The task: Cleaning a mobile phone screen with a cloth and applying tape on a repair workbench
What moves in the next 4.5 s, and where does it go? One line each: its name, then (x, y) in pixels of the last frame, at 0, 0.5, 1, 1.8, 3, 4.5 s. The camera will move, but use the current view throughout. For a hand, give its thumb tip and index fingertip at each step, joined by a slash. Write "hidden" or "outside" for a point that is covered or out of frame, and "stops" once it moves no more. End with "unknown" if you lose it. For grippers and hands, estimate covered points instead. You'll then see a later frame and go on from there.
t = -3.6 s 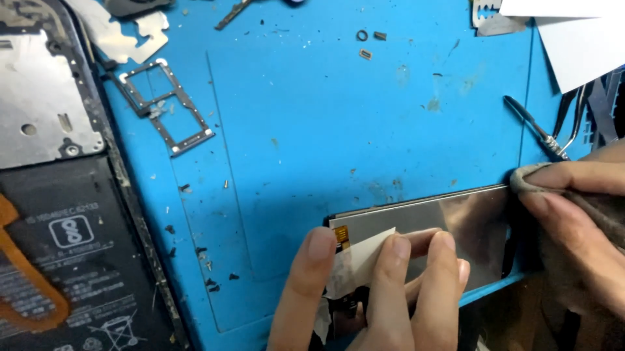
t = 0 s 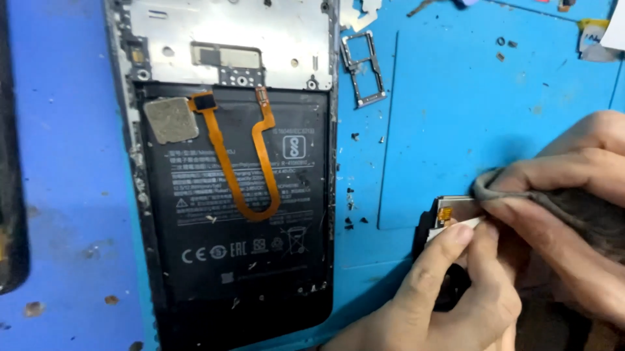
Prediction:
black phone screen panel with silver back: (498, 239) (498, 254) (516, 260) (548, 272) (567, 287) (556, 301)
grey cleaning cloth: hidden hidden (613, 220) (615, 300) (612, 278) outside
left hand: (495, 265)/(496, 254) (498, 274)/(505, 251) (500, 294)/(538, 265) (556, 324)/(573, 287) (542, 321)/(553, 293) (499, 294)/(509, 275)

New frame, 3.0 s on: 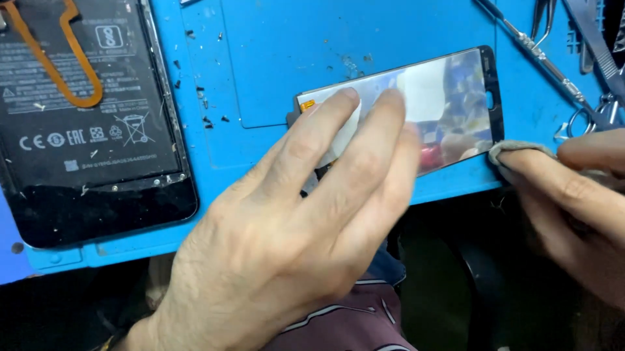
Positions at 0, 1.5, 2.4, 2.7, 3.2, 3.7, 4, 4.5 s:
black phone screen panel with silver back: (402, 125) (381, 132) (339, 148) (334, 157) (356, 152) (357, 142) stops
grey cleaning cloth: (547, 166) (469, 216) (444, 223) (463, 216) (457, 230) (501, 179) (488, 205) (465, 213)
left hand: (383, 162)/(400, 140) (332, 140)/(348, 126) (288, 155)/(306, 141) (285, 157)/(302, 148) (308, 156)/(327, 147) (319, 152)/(339, 143) (325, 144)/(344, 139) (320, 155)/(341, 152)
right hand: (527, 185)/(505, 150) (396, 207)/(384, 190) (371, 221)/(360, 217) (395, 216)/(375, 199) (387, 218)/(377, 206) (460, 204)/(429, 194) (427, 189)/(422, 184) (402, 213)/(406, 205)

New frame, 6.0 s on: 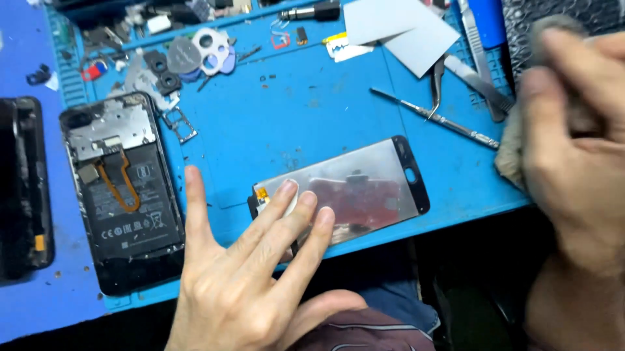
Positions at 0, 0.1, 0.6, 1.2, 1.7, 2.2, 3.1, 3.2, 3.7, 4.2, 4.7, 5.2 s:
black phone screen panel with silver back: (342, 195) (350, 198) (360, 208) (356, 214) (360, 214) (360, 211) (376, 219) (373, 231) (335, 241) (357, 216) (350, 178) (342, 188)
grey cleaning cloth: (542, 112) (536, 101) (540, 112) (548, 106) (546, 107) (548, 107) (556, 112) stops
left hand: (377, 300)/(332, 216) (384, 292)/(339, 221) (371, 252)/(342, 180) (360, 251)/(348, 167) (359, 251)/(348, 161) (362, 251)/(346, 182) (367, 240)/(370, 177) (358, 223)/(361, 192) (373, 265)/(358, 275) (365, 299)/(385, 273) outside/(250, 344) outside/(293, 338)
right hand: (538, 71)/(553, 28) (518, 75)/(531, 39) (516, 84)/(530, 33) (518, 83)/(555, 21) (515, 84)/(547, 25) (517, 85)/(546, 25) (594, 81)/outside outside outside/(616, 81) (424, 194)/(419, 129) (399, 165)/(401, 125) (376, 169)/(381, 130)

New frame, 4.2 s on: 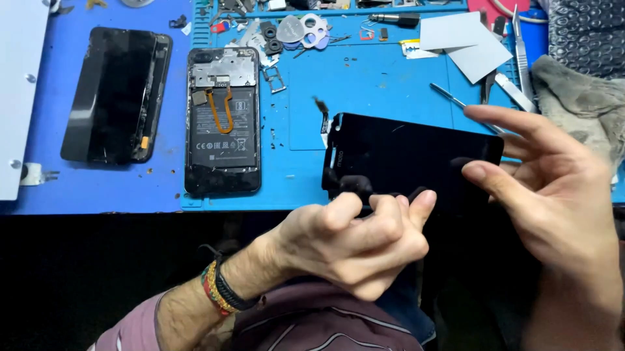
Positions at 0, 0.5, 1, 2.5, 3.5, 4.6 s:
black phone screen panel with silver back: (410, 164) (404, 149) (393, 159) (421, 209) (423, 215) (393, 160)
left hand: (414, 211)/(433, 197) (314, 255)/(303, 243) (346, 261)/(333, 255) (333, 216)/(313, 126) (348, 207)/(350, 192) (354, 151)/(340, 113)
right hand: (465, 165)/(472, 111) (447, 141)/(456, 108) (425, 145)/(436, 113) (467, 216)/(464, 198) (467, 219)/(458, 201) (421, 143)/(427, 112)

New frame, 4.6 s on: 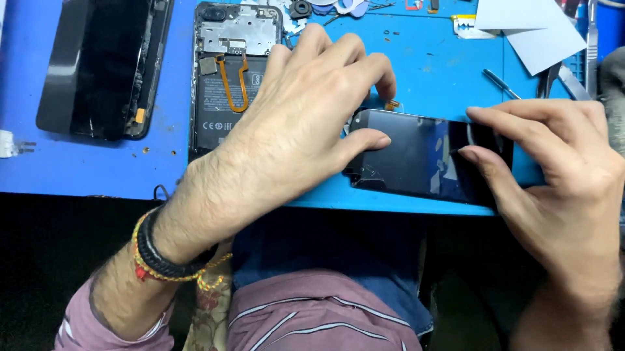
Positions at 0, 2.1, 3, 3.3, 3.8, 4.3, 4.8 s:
black phone screen panel with silver back: (430, 158) (422, 167) (422, 167) (422, 167) (422, 167) (411, 166) (408, 164)
grey cleaning cloth: hidden outside outside outside outside (579, 250) (499, 185)
left hand: (389, 145)/(380, 99) (342, 228)/(355, 213) outside/(444, 282) (429, 349)/(444, 329) (432, 325)/(416, 312) (410, 245)/(437, 221) (418, 227)/(440, 204)
right hand: (466, 142)/(481, 106) outside outside outside outside (551, 222)/(547, 201) (477, 210)/(472, 176)

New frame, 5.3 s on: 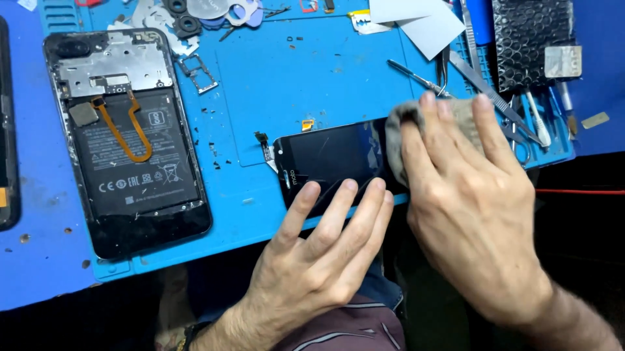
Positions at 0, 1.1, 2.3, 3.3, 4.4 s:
black phone screen panel with silver back: (350, 164) (358, 161) (351, 161) (328, 172) (326, 173)
grey cleaning cloth: (439, 141) (426, 185) (395, 197) (332, 149) (315, 160)
left hand: (382, 226)/(392, 199) (365, 241)/(384, 210) (352, 260)/(356, 253) (290, 267)/(297, 257) (295, 251)/(300, 239)
right hand: (424, 173)/(411, 134) (436, 219)/(386, 176) (411, 231)/(356, 190) (354, 188)/(306, 162) (294, 181)/(282, 146)

